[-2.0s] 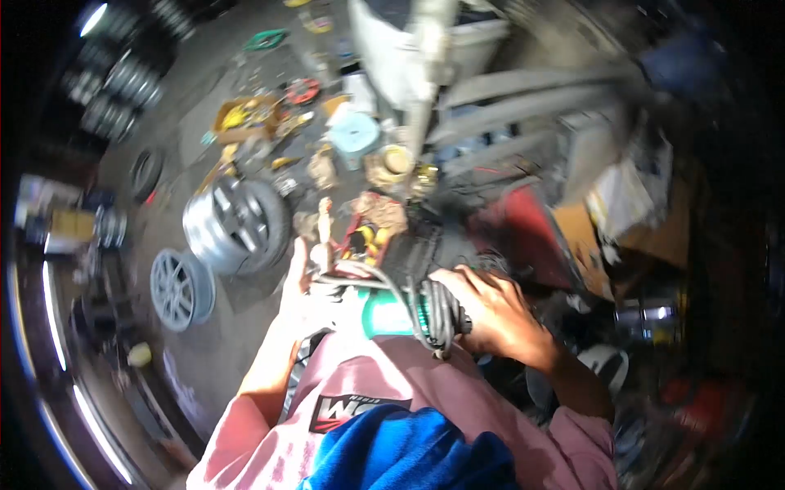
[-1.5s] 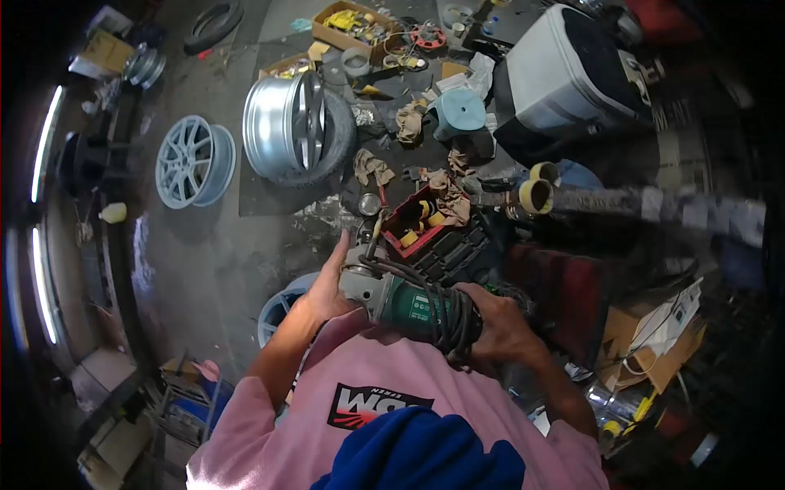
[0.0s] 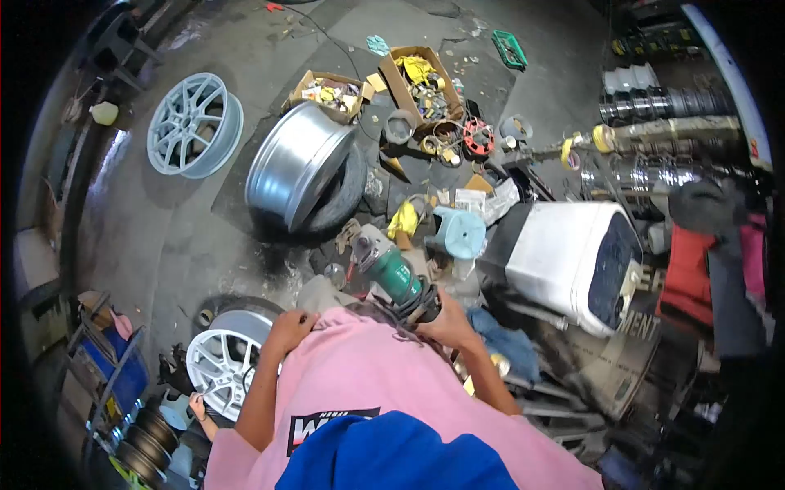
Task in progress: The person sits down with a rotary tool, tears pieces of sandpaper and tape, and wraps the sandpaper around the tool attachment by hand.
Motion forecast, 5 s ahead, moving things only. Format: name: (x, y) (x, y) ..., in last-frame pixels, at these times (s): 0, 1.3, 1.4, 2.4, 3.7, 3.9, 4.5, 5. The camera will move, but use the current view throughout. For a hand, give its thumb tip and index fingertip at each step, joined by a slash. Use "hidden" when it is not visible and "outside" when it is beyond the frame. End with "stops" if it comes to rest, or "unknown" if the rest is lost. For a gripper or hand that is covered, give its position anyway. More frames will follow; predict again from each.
green angle grinder with wrapped cord: (392, 274) (467, 179) stops
light blue plastic stool: (459, 233) (459, 233) (459, 233) (453, 218) (470, 215) (474, 214) (487, 210) (487, 210)
left hand: (316, 315)/(305, 320) (414, 232)/(406, 245) (413, 232)/(403, 245) (446, 167)/(442, 167) (429, 147)/(423, 146) (429, 147)/(422, 146) (457, 185)/(453, 195) (431, 271)/(430, 275)
right hand: (414, 328)/(423, 291) (485, 187)/(487, 179) (478, 182)/(482, 170) (460, 201)/(467, 200) (453, 189)/(457, 196) (454, 191)/(457, 197) (463, 194)/(463, 197) (470, 199)/(470, 197)

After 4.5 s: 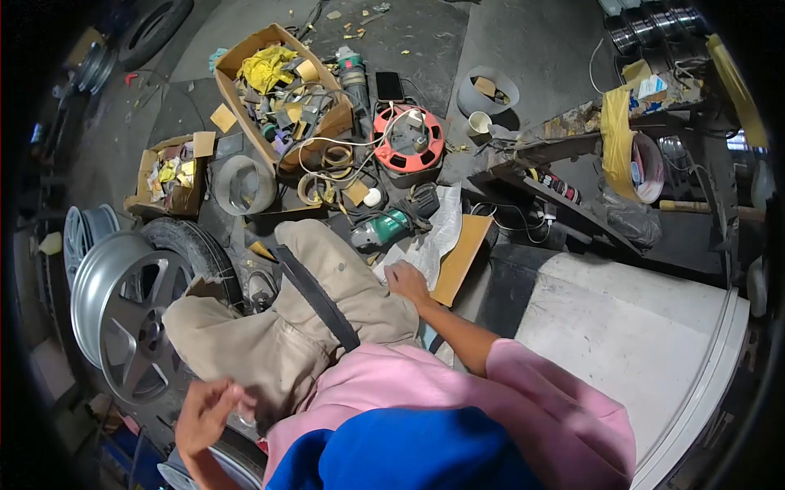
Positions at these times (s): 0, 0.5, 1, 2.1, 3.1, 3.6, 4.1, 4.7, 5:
green angle grinder with wrapped cord: (389, 228) (389, 228) (389, 228) (389, 228) (376, 222) (381, 218) (379, 226) (321, 348) (320, 352)
left hand: (238, 385)/(246, 402) (312, 461)/(319, 459) (342, 464)/(344, 460) (376, 466)/(372, 463) (374, 469)/(372, 466) (374, 472)/(383, 479) (318, 466)/(323, 467) (228, 327)/(247, 318) (230, 334)/(251, 328)
right hand: (386, 274)/(391, 277) (395, 290)/(397, 283) (393, 291)/(396, 284) (397, 288)/(395, 272) (374, 235)/(370, 217) (389, 224)/(370, 212) (385, 248)/(367, 219) (319, 368)/(287, 341) (327, 371)/(285, 352)

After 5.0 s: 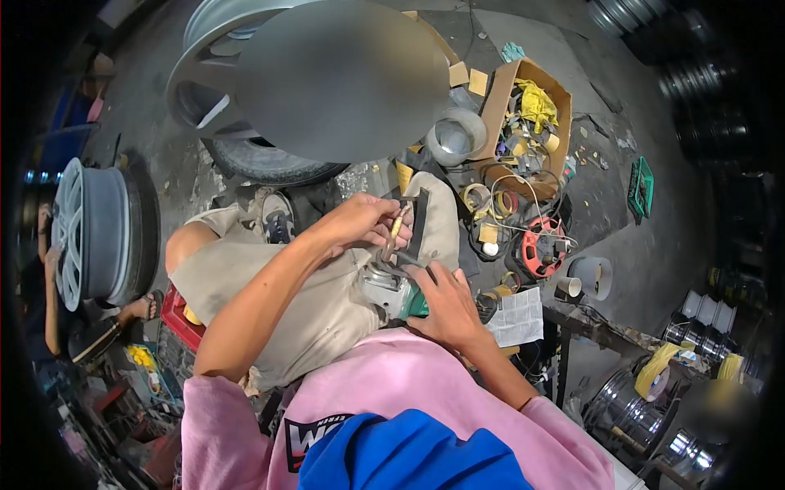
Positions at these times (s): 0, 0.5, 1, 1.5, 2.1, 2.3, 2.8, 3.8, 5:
green angle grinder with wrapped cord: (415, 300) (416, 305) (413, 297) (410, 307) (391, 300) (391, 304) (396, 305) (392, 300) (412, 301)
left hand: (398, 202)/(405, 221) (408, 223)/(406, 227) (404, 208)/(402, 218) (402, 217)/(397, 215) (378, 218)/(368, 216) (374, 221)/(366, 222) (364, 229)/(360, 225) (374, 227)/(365, 216) (376, 233)/(371, 233)
right hand: (413, 320)/(412, 271) (415, 268)/(421, 246) (402, 248)/(402, 241) (393, 236)/(390, 241) (364, 235)/(363, 236) (368, 234)/(370, 242) (372, 233)/(373, 240) (365, 231)/(368, 240) (386, 263)/(389, 249)

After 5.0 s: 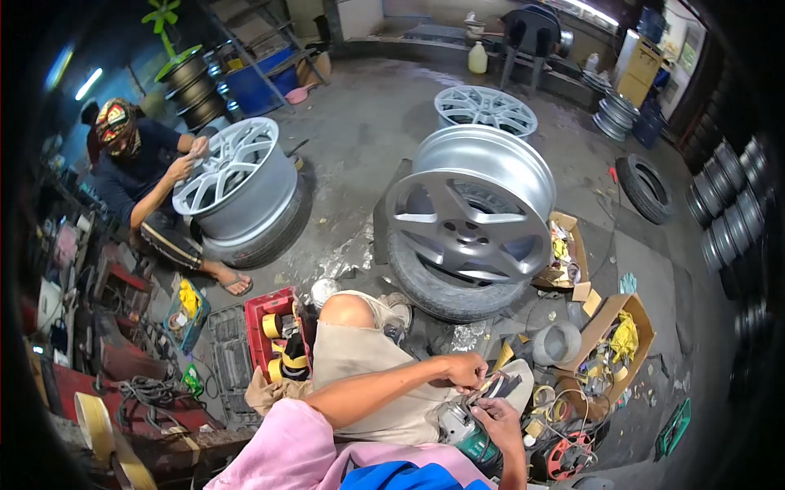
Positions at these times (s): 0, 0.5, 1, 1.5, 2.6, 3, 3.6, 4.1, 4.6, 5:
green angle grinder with wrapped cord: (475, 442) (469, 447) (466, 438) (469, 436) (478, 445) (478, 444) (489, 455) (487, 450) stops
dark sandpaper strip: (495, 387) (492, 389) (487, 379) (499, 378) (503, 398) (500, 395) (520, 405) (517, 398) stops
small piece of yellow tape: hidden (487, 400) (491, 386) (498, 392) (519, 446) (544, 445) (532, 432) (528, 412) hidden hidden
left hand: (479, 387)/(475, 385) (472, 397)/(473, 396) (486, 369)/(474, 364) (494, 378)/(489, 379) (512, 395)/(499, 394) (499, 389)/(492, 383) (518, 396)/(516, 400) (515, 398)/(507, 398) (514, 398)/(506, 397) (521, 388)/(508, 399)
right hand: (473, 410)/(478, 402) (474, 416)/(477, 413) (480, 398)/(485, 382) (488, 395)/(489, 395) (506, 448)/(505, 450) (523, 450)/(522, 445) (516, 441)/(515, 437) (510, 422)/(509, 426) (501, 419)/(504, 416) (500, 417)/(500, 414)

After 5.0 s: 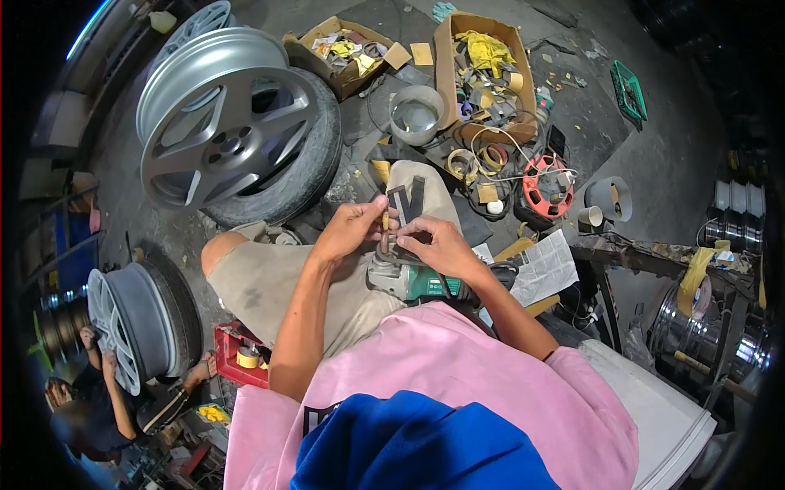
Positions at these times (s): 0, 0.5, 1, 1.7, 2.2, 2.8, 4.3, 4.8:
green angle grinder with wrapped cord: (423, 282) (422, 283) (420, 284) (423, 275) (405, 268) (149, 315) (216, 234) (216, 234)
dark sandpaper strip: (399, 205) (397, 202) (392, 203) (398, 229) stops
left hand: (384, 200)/(394, 217) (375, 196)/(394, 214) (390, 223)/(385, 220) (399, 203)/(395, 217) (375, 248)/(369, 247) (88, 299)/(102, 299) (158, 251)/(169, 249) (289, 251)/(285, 237)
right hand: (402, 242)/(404, 237) (387, 231)/(385, 231) (386, 238)/(386, 232) (460, 306)/(462, 251) (442, 291)/(438, 240) (376, 230)/(361, 184) (452, 266)/(459, 267) (454, 269)/(459, 264)

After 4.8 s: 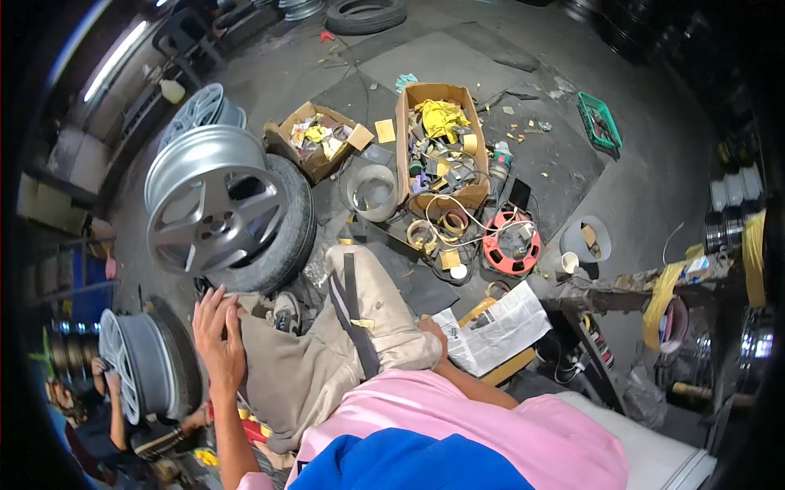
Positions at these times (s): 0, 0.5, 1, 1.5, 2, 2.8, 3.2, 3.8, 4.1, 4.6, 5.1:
gray-green grinder with red switch: (499, 165) (499, 165) (499, 165) (499, 165) (499, 165) (503, 168) (507, 171) (505, 147) (448, 221) (433, 266) (433, 284)
large cardboard box of sandpaper scraps: (440, 146) (440, 146) (440, 146) (438, 143) (420, 125) (422, 133) stops
left hand: (228, 309)/(229, 300) (287, 252)/(280, 248) (264, 246)/(258, 244) (259, 246)/(252, 245) (262, 245)/(254, 245) (255, 247)/(245, 250) (255, 250)/(246, 249) (267, 255)/(260, 253) (265, 266)/(261, 267) (262, 272)/(259, 274) (291, 270)/(284, 270)
right hand: (412, 334)/(417, 329) (410, 336)/(418, 331) (474, 234)/(478, 240) (480, 184)/(485, 199) (462, 152)/(457, 170) (487, 182)/(508, 189) (489, 187)/(502, 194) (472, 170)/(498, 164) (429, 252)/(453, 239) (430, 296)/(450, 281) (431, 310)/(448, 295)

